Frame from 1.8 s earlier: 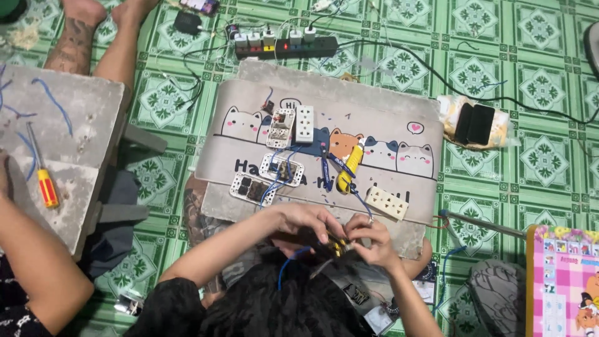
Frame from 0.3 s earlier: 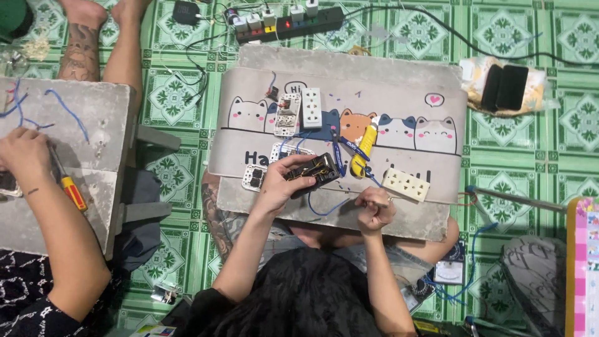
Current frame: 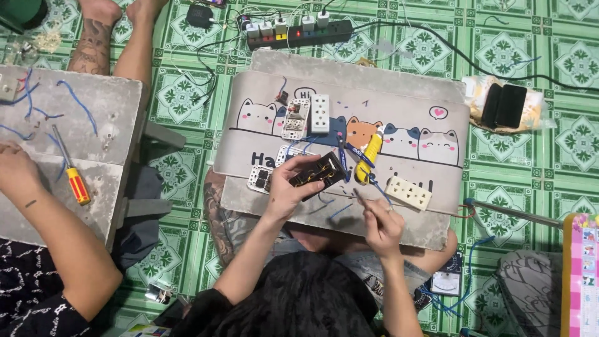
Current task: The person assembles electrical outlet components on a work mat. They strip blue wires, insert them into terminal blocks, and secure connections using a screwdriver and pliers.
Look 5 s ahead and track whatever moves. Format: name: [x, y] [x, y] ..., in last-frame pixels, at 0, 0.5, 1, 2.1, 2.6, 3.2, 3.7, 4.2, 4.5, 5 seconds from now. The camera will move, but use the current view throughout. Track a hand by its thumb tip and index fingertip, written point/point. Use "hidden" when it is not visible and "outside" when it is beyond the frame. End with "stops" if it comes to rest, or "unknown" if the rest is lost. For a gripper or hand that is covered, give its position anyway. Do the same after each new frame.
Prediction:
black outlet block with brass terminals: [316, 175] [322, 176] [324, 177] [328, 172] [326, 172] [331, 175] [332, 178] stops
screwdriver with red and white handle: [376, 217] [373, 232] [375, 227] [375, 211] [377, 212] stops
left hand: [328, 189]/[318, 157] [329, 192]/[321, 161] [331, 191]/[324, 163] [339, 181]/[329, 157] [337, 180]/[326, 157] [343, 185]/[332, 162] [345, 185]/[335, 164] [345, 186]/[334, 164] [345, 185]/[336, 164] [348, 188]/[339, 167]
right hand: [366, 207]/[361, 200] [373, 236]/[366, 213] [376, 227]/[370, 210] [368, 207]/[364, 205] [363, 199]/[361, 197] [360, 200]/[361, 197] [361, 196]/[361, 195] [359, 195]/[359, 195] [359, 194]/[358, 195] [352, 200]/[351, 198]

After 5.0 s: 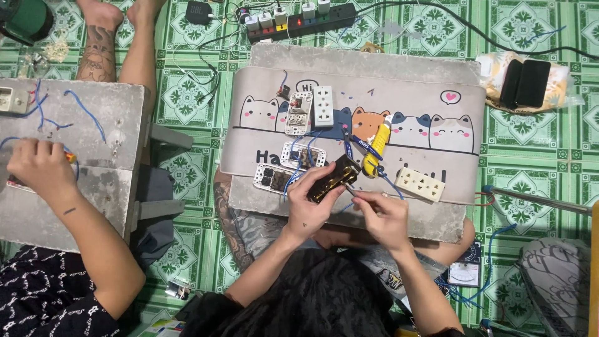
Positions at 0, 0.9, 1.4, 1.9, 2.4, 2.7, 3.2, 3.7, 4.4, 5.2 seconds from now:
black outlet block with brass terminals: [334, 179] [337, 183] [337, 185] [339, 185] [343, 188] [332, 176] [310, 165] [316, 173] [348, 194] [347, 178]
screwdriver with red and white handle: [383, 212] [395, 214] [387, 217] [387, 218] [394, 225] [389, 222] [397, 189] [394, 165] [430, 162] [454, 124]
left hand: [348, 186]/[337, 165] [348, 189]/[338, 168] [349, 191]/[336, 170] [352, 193]/[343, 172] [356, 195]/[347, 173] [344, 185]/[334, 162] [302, 173]/[302, 149] [319, 186]/[310, 159] [345, 201]/[358, 165] [344, 180]/[368, 169]
right hand: [355, 198]/[353, 196] [357, 187]/[356, 187] [354, 192]/[355, 193] [353, 195]/[351, 201] [356, 196]/[355, 204] [354, 195]/[350, 198] [420, 180]/[406, 178] [382, 179]/[393, 162] [435, 176]/[438, 165] [403, 204]/[406, 206]

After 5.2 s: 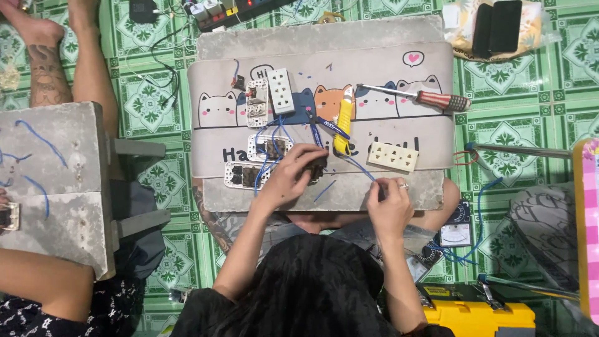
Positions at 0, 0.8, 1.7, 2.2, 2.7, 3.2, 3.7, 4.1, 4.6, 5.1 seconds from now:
black outlet block with brass terminals: [312, 167] [294, 169] stops
blue wire piece: [359, 167] [390, 170] [306, 200] [311, 192] [311, 194] stops
left hand: [307, 170]/[328, 155] [343, 209]/[339, 188] [304, 180]/[306, 176] [317, 191]/[317, 187] [320, 194]/[319, 190] [317, 194]/[318, 194] [323, 190]/[325, 189] [325, 190]/[326, 189] [324, 189]/[326, 187] [326, 194]/[327, 192]
right hand: [375, 183]/[378, 184] [373, 178]/[371, 171] [361, 190]/[362, 180] [324, 192]/[324, 187] [325, 191]/[327, 191] [325, 192]/[327, 191] [330, 187]/[333, 191] [329, 190]/[333, 194] [324, 188]/[325, 191] [330, 191]/[330, 191]

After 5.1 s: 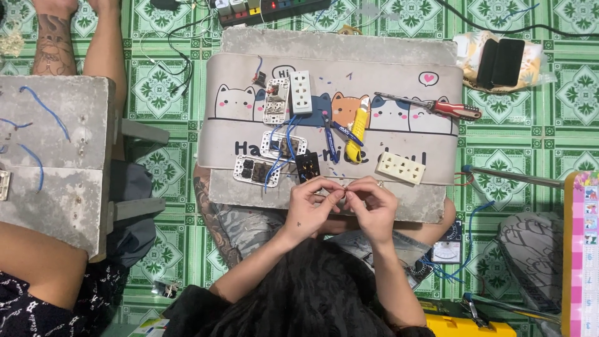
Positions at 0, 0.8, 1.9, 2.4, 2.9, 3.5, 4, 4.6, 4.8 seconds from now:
blue wire piece: [330, 192] [333, 190] [333, 189] [333, 191] [334, 194] [333, 192] [332, 191] [341, 172] [333, 166]
left hand: [345, 191]/[345, 189] [342, 185]/[345, 185] [342, 184]/[345, 184] [342, 187]/[346, 186] [345, 194]/[347, 190] [349, 219]/[335, 202] [335, 196]/[335, 190] [345, 196]/[337, 183] [342, 191]/[327, 180]
right hand: [347, 190]/[347, 190] [349, 184]/[348, 187] [347, 187]/[350, 182] [347, 187]/[348, 189] [350, 191]/[351, 196] [350, 204]/[347, 204] [340, 186]/[338, 187] [349, 194]/[347, 198] [345, 193]/[344, 196]

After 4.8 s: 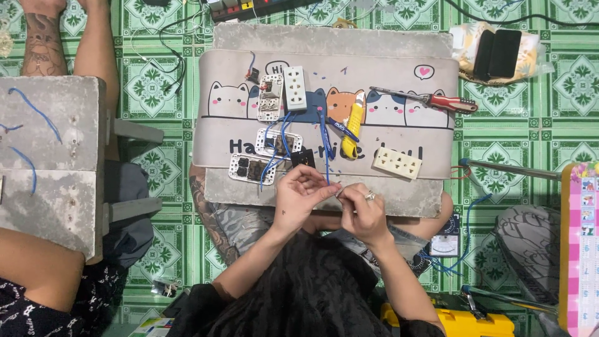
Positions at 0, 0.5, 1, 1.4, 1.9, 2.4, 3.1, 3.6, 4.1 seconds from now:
blue wire piece: [328, 164] [319, 235] [327, 193] [327, 196] [329, 192] [321, 190] [326, 193] [331, 190] [312, 203]
left hand: [337, 190]/[322, 179] [335, 207]/[336, 201] [334, 192]/[338, 192] [334, 196]/[338, 197] [331, 187]/[332, 188] [329, 194]/[326, 192] [330, 188]/[327, 193] [323, 184]/[330, 196] [317, 204]/[318, 199]
right hand: [340, 191]/[339, 194] [352, 188]/[350, 193] [355, 188]/[351, 189] [347, 195]/[347, 198] [344, 187]/[343, 192] [338, 184]/[334, 186] [338, 187]/[336, 191] [341, 187]/[338, 190] [339, 194]/[335, 199]

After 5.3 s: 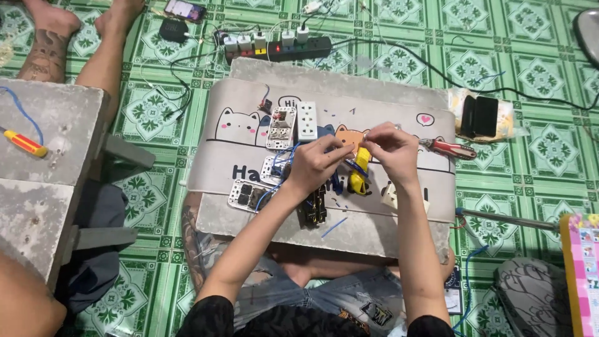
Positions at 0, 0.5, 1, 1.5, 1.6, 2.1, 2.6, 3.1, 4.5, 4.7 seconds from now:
blue wire piece: [354, 146] [355, 138] [349, 135] [350, 136] [351, 136] [350, 133] [348, 135] stops
left hand: [351, 152]/[353, 147] [357, 138]/[355, 135] [348, 126]/[352, 126] [351, 123]/[355, 124] [350, 124]/[356, 124] [350, 124]/[354, 125] [351, 124]/[353, 123] [351, 129]/[354, 129] [354, 138]/[354, 134] [352, 139]/[355, 134]
right hand: [363, 143]/[368, 137] [365, 138]/[368, 132] [356, 144]/[359, 138] [356, 145]/[366, 131] [355, 145]/[365, 132] [355, 144]/[363, 129] [354, 144]/[366, 122] [354, 147]/[369, 129] [357, 138]/[362, 136] [357, 138]/[361, 136]

